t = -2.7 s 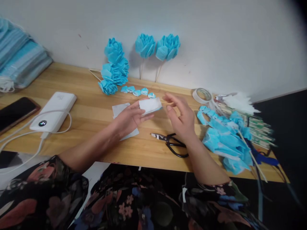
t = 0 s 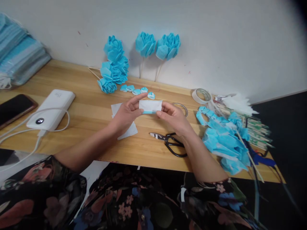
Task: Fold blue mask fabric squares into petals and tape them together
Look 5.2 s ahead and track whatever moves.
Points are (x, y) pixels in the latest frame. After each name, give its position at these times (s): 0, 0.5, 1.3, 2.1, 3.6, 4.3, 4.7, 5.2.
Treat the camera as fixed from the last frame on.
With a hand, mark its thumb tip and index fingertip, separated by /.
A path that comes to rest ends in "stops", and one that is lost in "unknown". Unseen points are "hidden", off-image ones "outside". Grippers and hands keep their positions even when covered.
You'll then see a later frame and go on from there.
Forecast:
blue and white mask fabric square: (151, 107) (156, 102) (148, 104) (149, 106) (151, 107) (151, 109) stops
left hand: (147, 112)/(149, 94) (143, 100)/(146, 89) (147, 105)/(146, 108) (150, 108)/(149, 111) (152, 112)/(147, 117) stops
right hand: (154, 112)/(152, 107) (156, 109)/(157, 109) (161, 111)/(159, 95) (152, 116)/(148, 117) (164, 102)/(158, 99) (161, 106)/(154, 99) (152, 116)/(151, 100) (153, 112)/(153, 101)

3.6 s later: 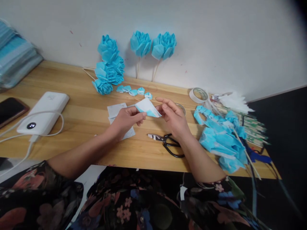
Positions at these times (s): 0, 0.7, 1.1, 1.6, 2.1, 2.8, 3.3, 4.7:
blue and white mask fabric square: (148, 108) (148, 111) (151, 112) (150, 111) (150, 117) (147, 119) (148, 120) (149, 114)
right hand: (161, 103)/(155, 99) (158, 107)/(151, 99) (149, 117)/(148, 101) (150, 114)/(149, 102) (150, 114)/(151, 112) (152, 115)/(149, 116) (154, 116)/(148, 117) (155, 110)/(154, 106)

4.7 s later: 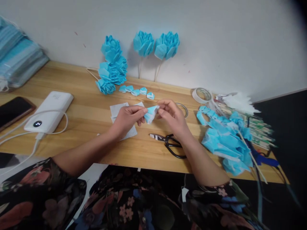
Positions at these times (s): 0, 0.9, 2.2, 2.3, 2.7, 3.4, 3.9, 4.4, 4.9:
blue and white mask fabric square: (151, 114) (151, 110) (153, 111) (152, 112) (149, 109) stops
left hand: (149, 110)/(147, 117) (149, 109)/(149, 115) (155, 114)/(150, 119) (154, 115)/(149, 120) (150, 109)/(145, 114) (149, 109)/(147, 112) (151, 110)/(149, 112) (152, 112)/(148, 115) (152, 114)/(147, 116)
right hand: (157, 109)/(157, 105) (155, 113)/(154, 115) (153, 112)/(155, 117) (152, 113)/(155, 117) (157, 110)/(156, 108) (151, 116)/(149, 117) (151, 114)/(153, 115) (151, 114)/(153, 115) (148, 116)/(152, 117)

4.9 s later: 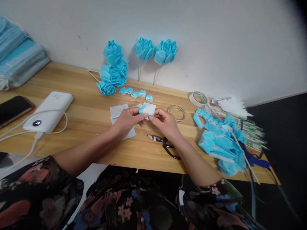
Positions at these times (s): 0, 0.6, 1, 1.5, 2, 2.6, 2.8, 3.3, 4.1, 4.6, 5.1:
blue and white mask fabric square: (148, 110) (150, 122) (150, 121) (150, 119) (149, 120) (149, 115) (150, 116) (150, 121) stops
left hand: (151, 116)/(146, 118) (152, 124)/(148, 127) (154, 123)/(148, 127) (154, 120)/(149, 124) (153, 120)/(149, 124) (151, 116)/(148, 121) (152, 118)/(148, 122) (152, 122)/(147, 126) stops
right hand: (147, 117)/(151, 118) (152, 116)/(151, 116) (154, 117)/(151, 119) (155, 116)/(150, 118) (154, 117)/(148, 118) (154, 113)/(152, 103) (155, 115)/(151, 108) (152, 116)/(149, 116) (154, 117)/(150, 116) (152, 117)/(151, 116) (152, 119)/(149, 120)

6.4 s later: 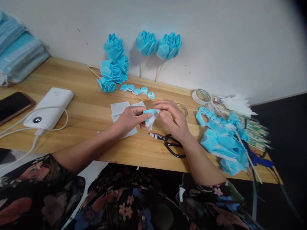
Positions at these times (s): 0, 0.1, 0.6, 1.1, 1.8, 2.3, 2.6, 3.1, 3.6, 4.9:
blue and white mask fabric square: (151, 117) (151, 116) (150, 113) (152, 118) (148, 113) (149, 113) (150, 113) (149, 111) stops
left hand: (153, 115)/(149, 120) (152, 113)/(148, 119) (152, 112)/(148, 117) (154, 117)/(149, 121) (153, 109)/(147, 115) (153, 110)/(148, 117) (154, 112)/(149, 117) (151, 107)/(146, 113) (151, 109)/(147, 114) (151, 113)/(147, 116)
right hand: (159, 113)/(153, 111) (161, 112)/(156, 109) (158, 111)/(156, 103) (154, 113)/(152, 106) (154, 115)/(153, 116) (153, 115)/(152, 117) (154, 114)/(153, 116) (155, 115)/(147, 113) (151, 114)/(151, 114) (150, 114)/(151, 99)

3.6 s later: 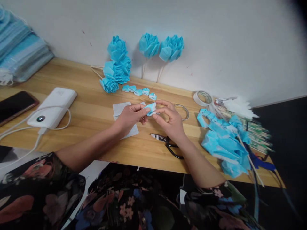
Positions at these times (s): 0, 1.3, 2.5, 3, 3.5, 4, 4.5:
blue and white mask fabric square: (151, 109) (152, 110) (152, 117) (153, 117) (153, 119) (151, 117) (151, 115)
left hand: (153, 110)/(149, 115) (153, 114)/(149, 117) (152, 117)/(149, 122) (153, 119)/(148, 123) (155, 120)/(150, 124) (154, 118)/(150, 122) (157, 116)/(150, 118)
right hand: (153, 115)/(153, 115) (152, 115)/(153, 100) (157, 114)/(153, 114) (158, 113)/(154, 110) (155, 115)/(155, 118) (156, 114)/(153, 116) (159, 113)/(149, 112)

